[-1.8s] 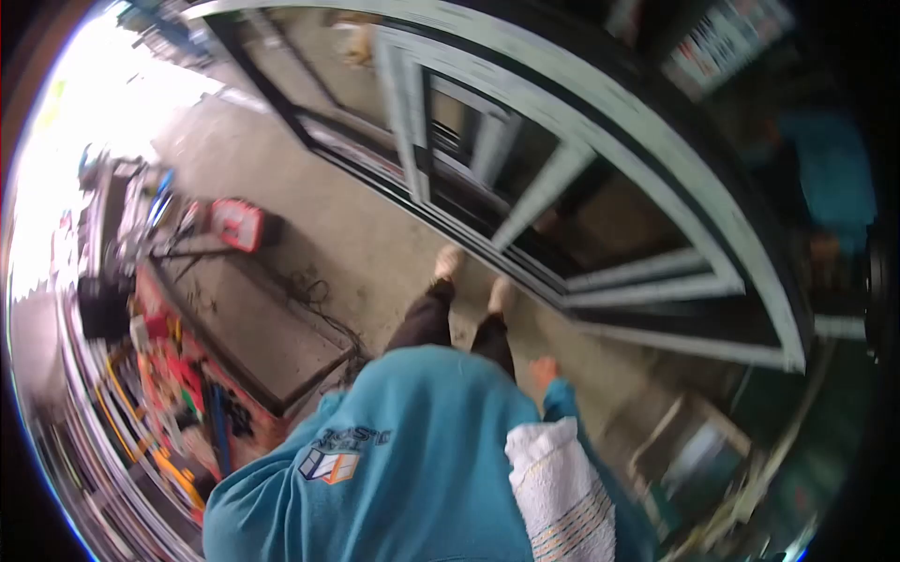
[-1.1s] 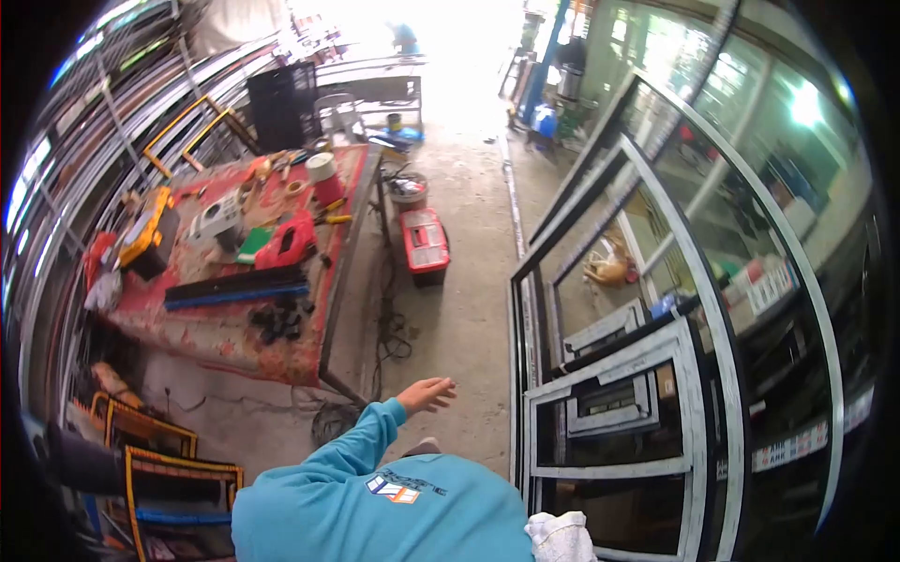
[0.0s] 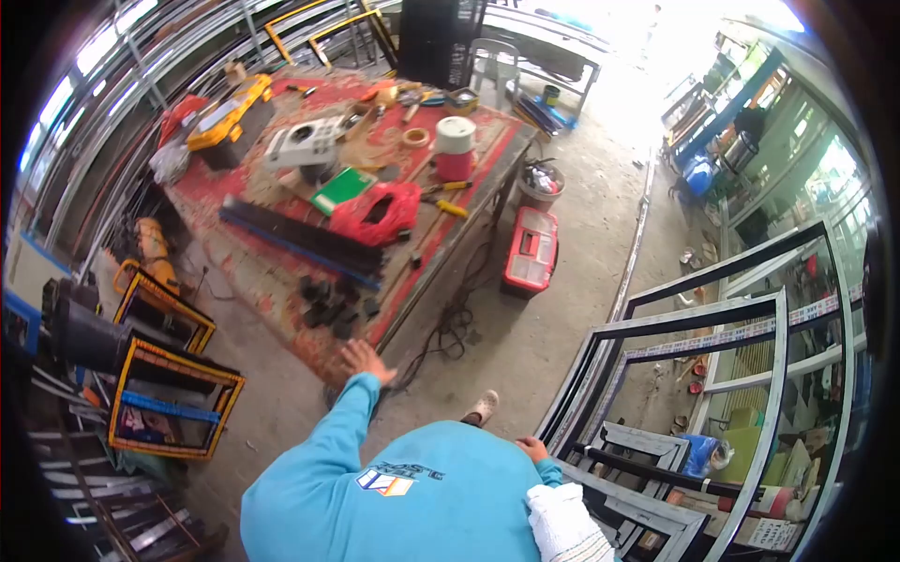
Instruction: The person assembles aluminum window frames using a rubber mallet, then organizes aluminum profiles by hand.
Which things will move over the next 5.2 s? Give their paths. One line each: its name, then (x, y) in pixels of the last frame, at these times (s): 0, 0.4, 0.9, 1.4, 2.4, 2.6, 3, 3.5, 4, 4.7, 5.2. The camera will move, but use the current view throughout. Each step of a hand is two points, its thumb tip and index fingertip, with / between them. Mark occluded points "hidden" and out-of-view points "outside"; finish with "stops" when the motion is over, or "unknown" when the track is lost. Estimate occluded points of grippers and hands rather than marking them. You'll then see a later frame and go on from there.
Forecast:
left hand: (394, 371)/(358, 340) (396, 378)/(357, 343) (505, 310)/(480, 346) (559, 231)/(573, 262) (611, 157)/(603, 165) (609, 150)/(604, 156) (599, 129)/(598, 139) (589, 108)/(588, 115) (568, 99)/(567, 106) (576, 130)/(578, 139) (569, 101)/(570, 109)
right hand: (516, 445)/(517, 443) (581, 435)/(580, 437) (628, 328)/(625, 331) (646, 301)/(645, 304) (666, 187)/(667, 192) (651, 179)/(651, 183) (639, 130)/(641, 135) (599, 116)/(599, 120) (570, 85)/(568, 88) (554, 83)/(554, 86) (560, 84)/(561, 87)

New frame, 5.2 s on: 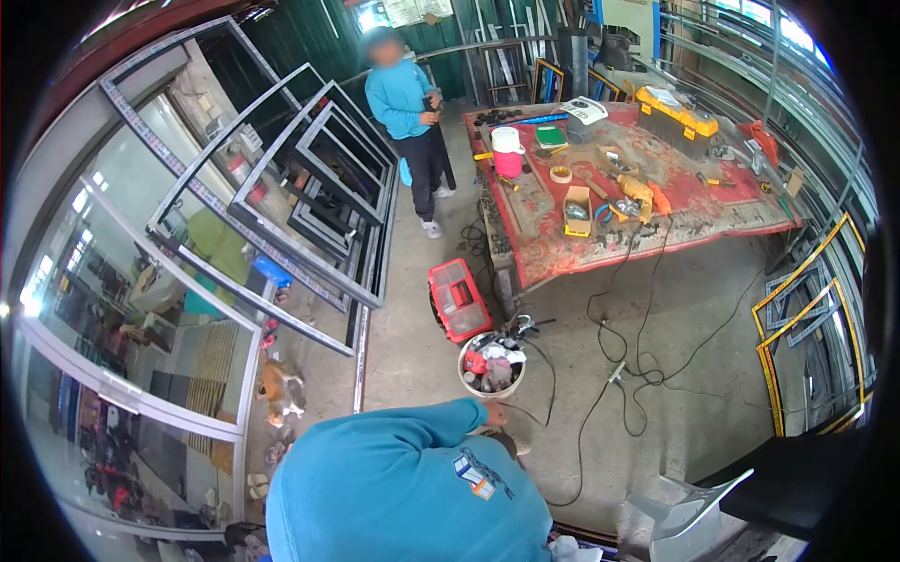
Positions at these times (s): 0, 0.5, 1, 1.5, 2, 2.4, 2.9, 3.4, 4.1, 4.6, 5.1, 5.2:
yellow-wrapped FLY aluminum profile: (575, 529) (575, 529) (575, 529) (575, 529) (575, 529) (575, 529) (581, 528) (577, 509) (578, 512) (575, 518) stops
left hand: (506, 426)/(498, 422) (504, 456)/(495, 451) (539, 483)/(507, 485) (567, 498)/(545, 475) (577, 505)/(572, 498) (588, 523)/(587, 519) (617, 532)/(618, 529) (593, 524)/(592, 517) (609, 524)/(603, 526) stops
right hand: (558, 521)/(554, 522) (559, 528)/(554, 530) (513, 527)/(508, 528) (519, 534)/(496, 539) (549, 522)/(544, 524) (566, 520)/(565, 528) (569, 523)/(570, 532) (589, 516)/(585, 516) (574, 537)/(565, 552) stops

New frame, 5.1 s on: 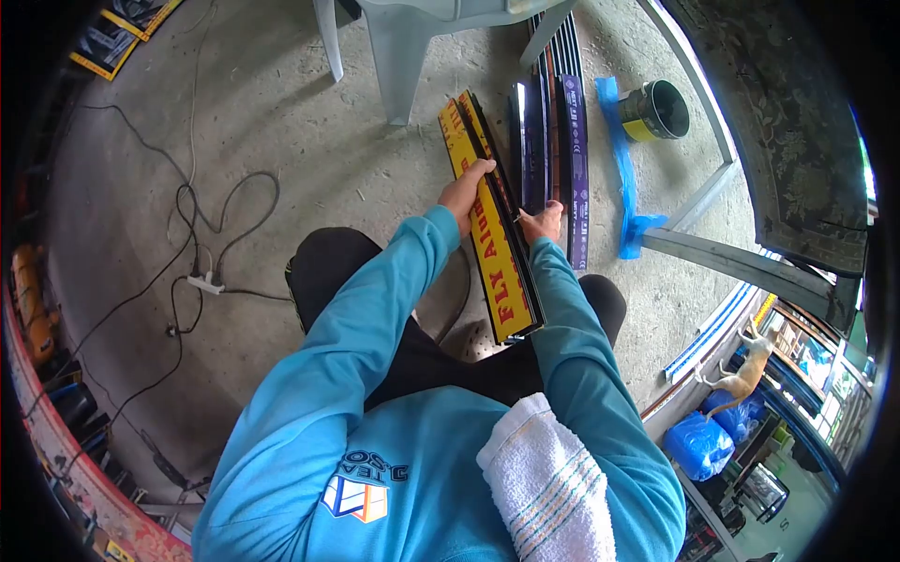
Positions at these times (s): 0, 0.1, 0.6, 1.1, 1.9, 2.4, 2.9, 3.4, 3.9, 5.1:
yellow-wrapped FLY aluminum profile: (489, 221) (489, 220) (485, 218) (491, 215) (486, 214) (489, 215) (496, 205) (491, 191) (481, 196) (497, 184)
purple-wrapped NEXT aluminum profile: (533, 185) (535, 184) (535, 185) (535, 183) (533, 182) (530, 188) (539, 193) (540, 197) (551, 215) (564, 214)
black and purple aluminum profiles: (547, 183) (551, 181) (549, 183) (552, 184) (546, 183) (548, 187) (560, 190) (569, 189) (582, 208) (594, 211)
left hand: (491, 163)/(495, 175) (490, 161)/(495, 173) (485, 160)/(490, 171) (493, 161)/(497, 173) (487, 159)/(491, 172) (487, 158)/(493, 173) (498, 151)/(499, 163) (504, 155)/(503, 162) (511, 168)/(512, 167) (536, 177)/(533, 162)
right hand: (520, 210)/(553, 203) (522, 206)/(553, 200) (520, 216)/(545, 212) (527, 207)/(549, 199) (522, 206)/(551, 205) (523, 213)/(549, 208) (540, 202)/(535, 206) (550, 200)/(538, 199) (568, 209)/(550, 209) (581, 222)/(571, 208)

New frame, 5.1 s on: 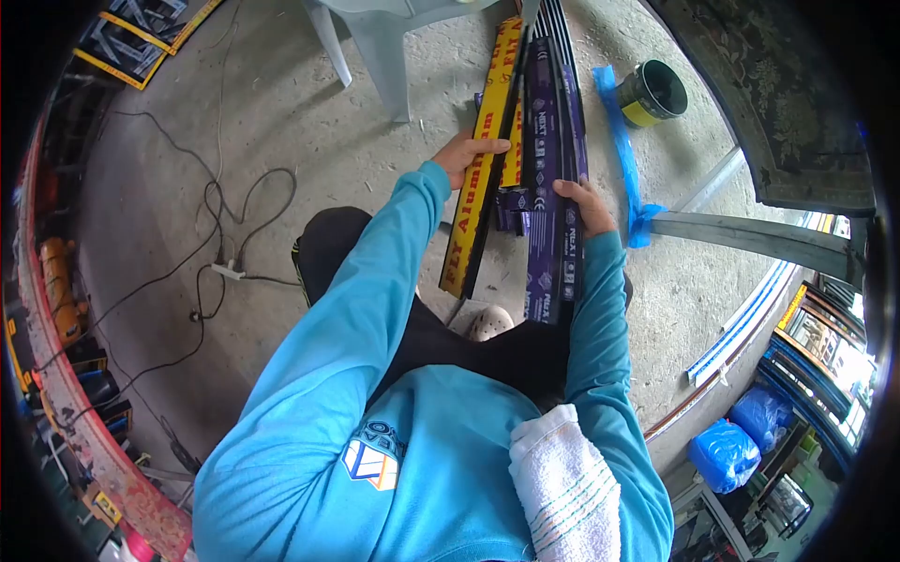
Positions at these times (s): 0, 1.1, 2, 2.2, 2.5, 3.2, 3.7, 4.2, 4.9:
yellow-wrapped FLY aluminum profile: (481, 162) (463, 183) (442, 155) (445, 159) (448, 167) (476, 207) (471, 177) (457, 197) (441, 185)
purple-wrapped NEXT aluminum profile: (544, 183) (563, 188) (494, 150) (482, 148) (469, 156) (463, 163) (452, 167) (440, 176) (425, 175)
black and purple aluminum profiles: (572, 176) (586, 182) (512, 141) (498, 144) (499, 145) (501, 148) (533, 148) (529, 158) (518, 166)
left hand: (506, 145)/(510, 136) (481, 179)/(466, 169) (456, 143)/(449, 133) (453, 130)/(462, 138) (467, 145)/(475, 151) (472, 149)/(476, 149) (454, 131)/(473, 146) (438, 131)/(453, 146) (422, 132)/(440, 147)
right hand: (557, 185)/(553, 178) (573, 190)/(571, 193) (492, 157)/(504, 156) (475, 172)/(493, 151) (484, 173)/(498, 151) (496, 175)/(493, 158) (520, 166)/(529, 153) (514, 168)/(541, 165) (502, 178)/(525, 174)

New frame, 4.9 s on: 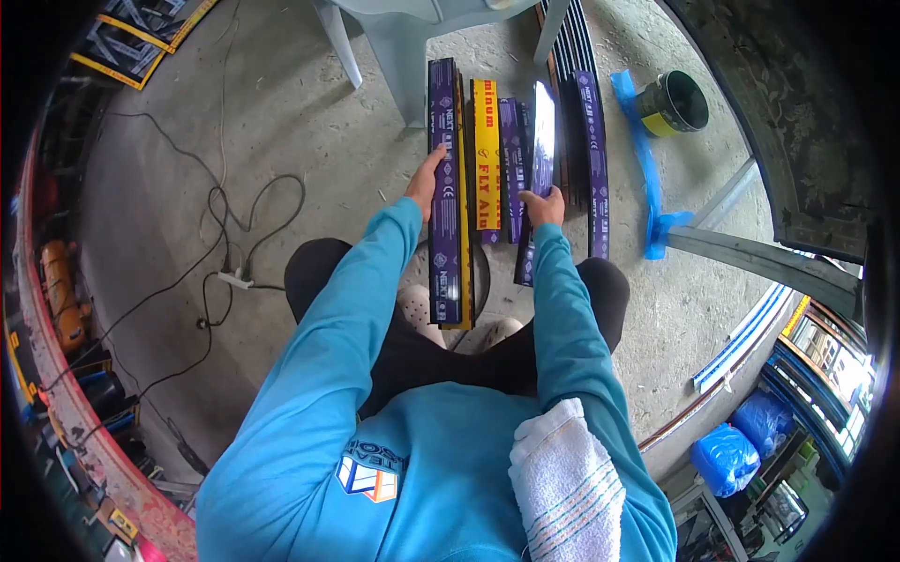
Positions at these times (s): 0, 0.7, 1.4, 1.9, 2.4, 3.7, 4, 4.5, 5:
yellow-wrapped FLY aluminum profile: (463, 204) (466, 203) (480, 215) (486, 226) (496, 229) (512, 219) (459, 241) (202, 463) outside
purple-wrapped NEXT aluminum profile: (446, 192) (448, 191) (462, 199) (468, 202) (478, 203) (494, 203) (433, 221) (179, 446) outside
black and purple aluminum profiles: (539, 180) (525, 171) (577, 165) (607, 168) (605, 174) (633, 166) (681, 191) (658, 368) (436, 488)
left hand: (444, 147)/(462, 162) (446, 146)/(462, 158) (464, 151)/(475, 164) (467, 154)/(476, 168) (476, 152)/(486, 164) (496, 143)/(513, 158) (465, 125)/(490, 157) (163, 395)/(210, 420) outside
right hand: (523, 193)/(545, 187) (512, 180)/(533, 176) (557, 180)/(584, 179) (596, 179)/(609, 180) (594, 188)/(619, 182) (636, 178)/(627, 186) (700, 206)/(679, 216) (661, 393)/(653, 409) outside/(543, 536)

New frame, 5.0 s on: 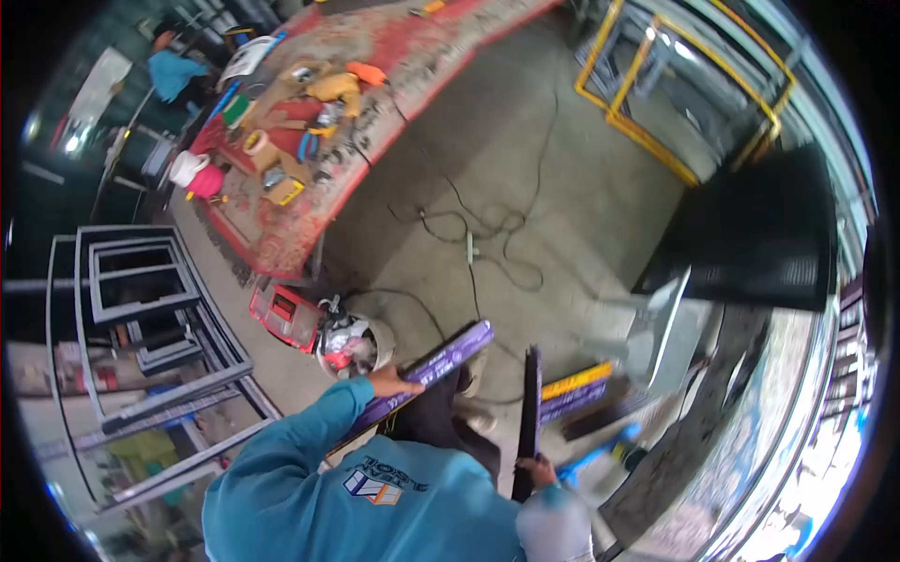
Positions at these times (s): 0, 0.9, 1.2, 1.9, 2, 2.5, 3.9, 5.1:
yellow-wrapped FLY aluminum profile: (416, 386) (365, 146) (384, 104) (439, 22) (429, 22) outside (399, 26) (410, 47)
purple-wrapped NEXT aluminum profile: (422, 378) (374, 145) (394, 99) (435, 29) (429, 28) outside (412, 26) (421, 47)
black and purple aluminum profiles: (530, 426) (537, 198) (556, 116) (515, 13) (507, 7) outside (363, 12) (366, 25)
left hand: (425, 389)/(412, 378) (386, 143)/(374, 149) (403, 90)/(393, 101) (412, 19)/(421, 22) (404, 21)/(414, 23) outside (389, 29)/(384, 36) (398, 55)/(393, 60)
right hand: (521, 463)/(520, 459) (571, 262)/(579, 254) (586, 152)/(592, 147) (552, 33)/(550, 31) (541, 24)/(540, 22) outside (376, 19)/(373, 21) (431, 14)/(419, 12)

